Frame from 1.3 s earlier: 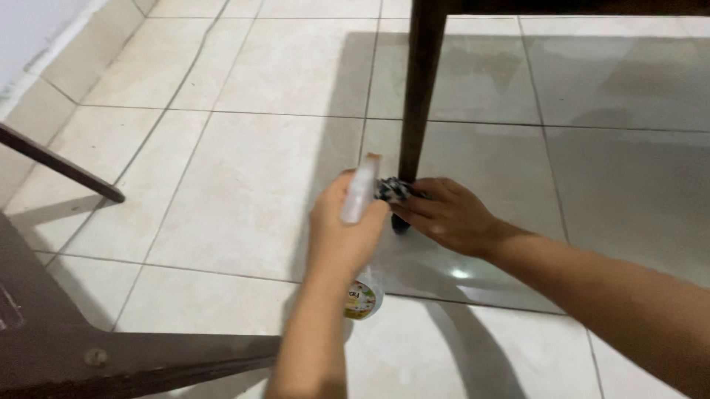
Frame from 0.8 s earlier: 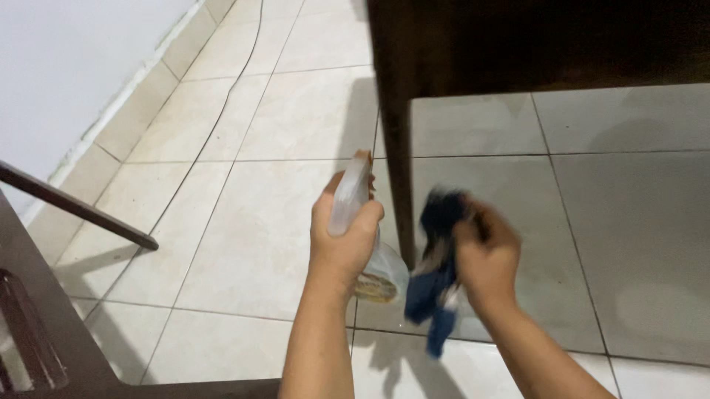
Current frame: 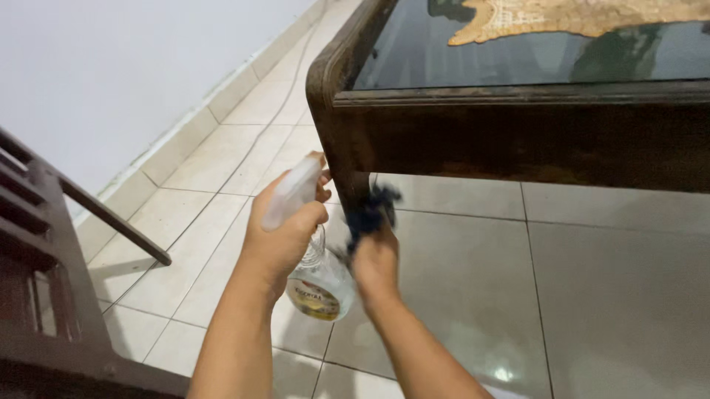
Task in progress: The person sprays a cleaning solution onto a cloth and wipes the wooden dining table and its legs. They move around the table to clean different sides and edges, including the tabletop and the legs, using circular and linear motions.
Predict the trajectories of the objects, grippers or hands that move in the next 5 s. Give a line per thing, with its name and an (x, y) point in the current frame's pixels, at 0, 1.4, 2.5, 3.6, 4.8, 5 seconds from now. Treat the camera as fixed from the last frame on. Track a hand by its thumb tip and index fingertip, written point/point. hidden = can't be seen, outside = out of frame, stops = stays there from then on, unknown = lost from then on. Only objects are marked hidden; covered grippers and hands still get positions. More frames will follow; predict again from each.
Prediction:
clear plastic spray bottle: (311, 249) (284, 251) (340, 337) (387, 336) (397, 349) (395, 357)
dark blue patterned cloth: (371, 216) (304, 184) (357, 279) (434, 248) (416, 312) (421, 285)
left hand: (320, 212)/(324, 169) (284, 208)/(281, 179) (342, 284)/(339, 258) (408, 296)/(412, 265) (408, 312)/(405, 283) (404, 319)/(400, 296)
right hand: (369, 209)/(357, 199) (301, 182)/(284, 186) (355, 257)/(340, 263) (438, 247)/(414, 241) (419, 279)/(391, 305) (432, 275)/(393, 274)

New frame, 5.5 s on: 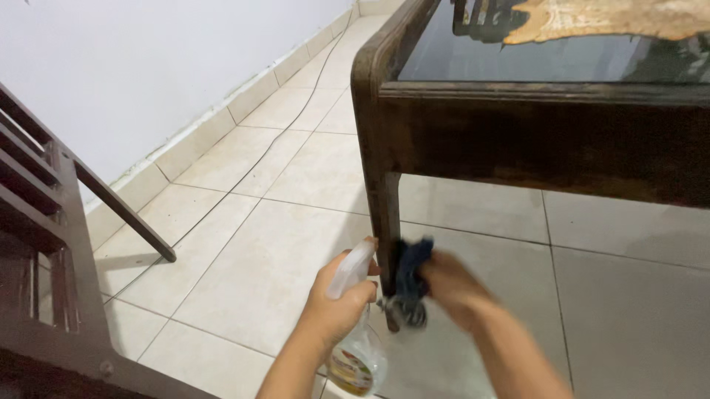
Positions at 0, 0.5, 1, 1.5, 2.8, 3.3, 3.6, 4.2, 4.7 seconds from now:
clear plastic spray bottle: (354, 327) (256, 302) (204, 253) (220, 242) (286, 162) (307, 153) (291, 140) (298, 146) (311, 153)
dark blue patterned cloth: (409, 279) (332, 258) (348, 237) (332, 212) (364, 162) (384, 151) (476, 102) (479, 117) (546, 129)
left hand: (373, 287)/(379, 264) (278, 273)/(322, 226) (240, 241)/(268, 237) (248, 235)/(275, 228) (316, 75)/(331, 77) (342, 35)/(353, 35) (322, 44)/(330, 51) (322, 39)/(336, 45) (345, 47)/(354, 56)
right hand: (416, 262)/(399, 264) (342, 224)/(328, 231) (360, 223)/(354, 206) (356, 177)/(309, 185) (399, 130)/(393, 56) (375, 147)/(366, 97) (458, 122)/(449, 42) (491, 77)/outside (563, 71)/(556, 44)

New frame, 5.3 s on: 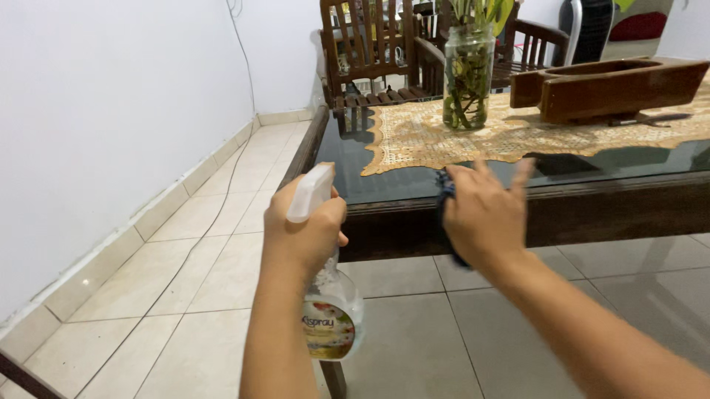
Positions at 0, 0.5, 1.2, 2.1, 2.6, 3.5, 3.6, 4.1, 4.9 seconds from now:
clear plastic spray bottle: (324, 269) (333, 264) (330, 266) (357, 259) (367, 255) (404, 263) (410, 258) (426, 261) (455, 275)
dark blue patterned cloth: (449, 213) (434, 182) (408, 187) (463, 201) (416, 212) (457, 202) (445, 198) (464, 211) (583, 193)
left hand: (334, 200)/(335, 201) (342, 198)/(344, 199) (339, 202)/(340, 203) (362, 198)/(360, 196) (373, 196)/(372, 196) (424, 208)/(416, 198) (425, 208)/(415, 194) (440, 212)/(430, 203) (472, 225)/(458, 221)
right hand: (452, 184)/(451, 159) (452, 166)/(457, 162) (419, 182)/(430, 193) (457, 217)/(456, 203) (435, 236)/(435, 217) (460, 236)/(463, 207) (458, 241)/(446, 223) (481, 216)/(476, 202) (582, 191)/(585, 205)

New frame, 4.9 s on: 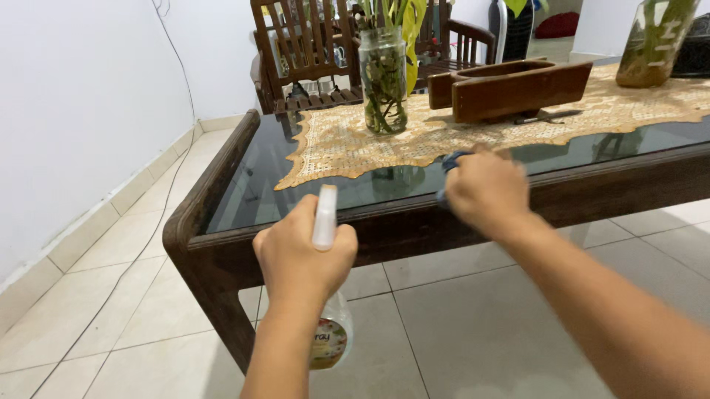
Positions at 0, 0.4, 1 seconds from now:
clear plastic spray bottle: (327, 286) (341, 291) (331, 286)
dark blue patterned cloth: (453, 175) (449, 181) (486, 168)
left hand: (338, 229)/(326, 226) (351, 241)/(341, 230) (347, 222)/(341, 207)
right hand: (450, 174)/(457, 186) (470, 192)/(482, 200) (502, 173)/(506, 182)

